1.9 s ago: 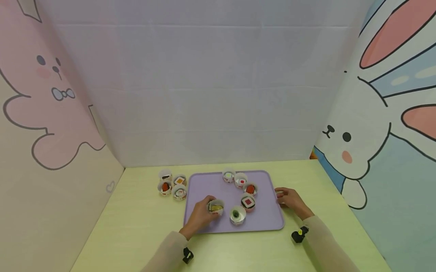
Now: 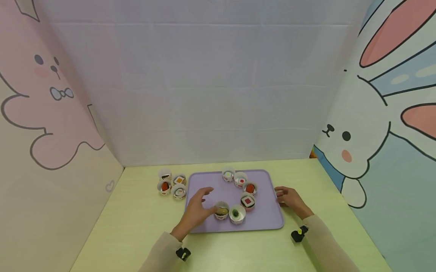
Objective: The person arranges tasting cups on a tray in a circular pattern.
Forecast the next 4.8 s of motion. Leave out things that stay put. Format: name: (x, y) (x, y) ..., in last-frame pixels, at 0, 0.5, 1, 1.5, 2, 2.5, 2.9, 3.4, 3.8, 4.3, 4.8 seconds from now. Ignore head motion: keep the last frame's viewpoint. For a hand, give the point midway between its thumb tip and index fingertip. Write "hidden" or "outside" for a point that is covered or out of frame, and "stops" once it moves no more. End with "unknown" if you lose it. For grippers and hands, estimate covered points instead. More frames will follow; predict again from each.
left hand: (214, 198) (197, 189) (176, 183) (160, 181) (157, 184) (160, 185) (163, 185) (164, 187) (164, 187) (159, 185) (158, 184)

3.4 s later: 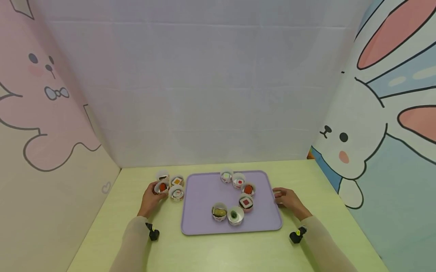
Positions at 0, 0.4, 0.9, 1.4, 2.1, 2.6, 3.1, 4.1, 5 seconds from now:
tasting cup with red-orange sushi: (161, 188) (161, 189) (156, 187) (155, 185) (166, 185) (180, 188) (194, 190) (207, 199) (208, 203)
left hand: (162, 188) (161, 188) (156, 186) (156, 185) (167, 186) (181, 188) (195, 191) (208, 200) (209, 204)

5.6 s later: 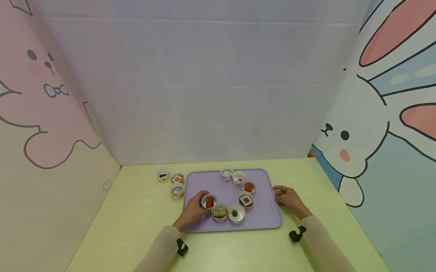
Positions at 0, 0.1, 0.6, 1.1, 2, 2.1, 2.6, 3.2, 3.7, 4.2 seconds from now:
left hand: (209, 203) (209, 203) (204, 199) (197, 193) (169, 173) (166, 172) (156, 170) (157, 173) (160, 172) (161, 174)

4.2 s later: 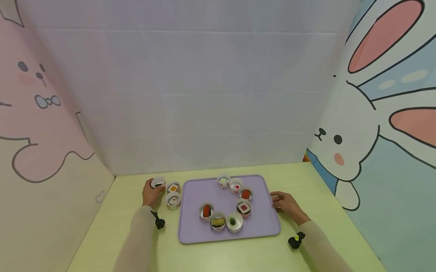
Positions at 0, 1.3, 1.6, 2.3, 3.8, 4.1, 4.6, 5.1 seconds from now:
tasting cup with black-and-white sushi: (159, 184) (159, 175) (163, 174) (182, 178) (198, 197) (199, 197) (202, 199) (200, 203)
left hand: (157, 183) (158, 173) (164, 172) (183, 175) (199, 196) (200, 196) (201, 199) (200, 202)

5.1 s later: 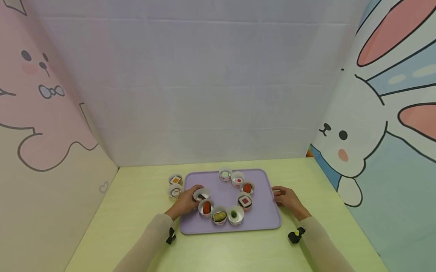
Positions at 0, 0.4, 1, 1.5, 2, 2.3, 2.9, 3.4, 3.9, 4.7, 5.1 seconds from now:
left hand: (202, 195) (200, 195) (195, 191) (189, 185) (178, 182) (168, 183) (167, 188) (173, 189) (175, 190) (174, 192) (169, 190)

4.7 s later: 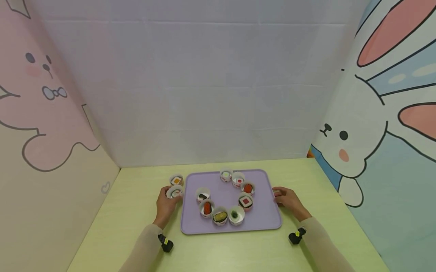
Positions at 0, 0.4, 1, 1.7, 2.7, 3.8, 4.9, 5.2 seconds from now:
tasting cup with white and pink sushi roll: (175, 193) (170, 191) (174, 183) (188, 173) (205, 176) (208, 185) stops
left hand: (175, 192) (170, 190) (174, 182) (189, 172) (206, 174) (209, 180) stops

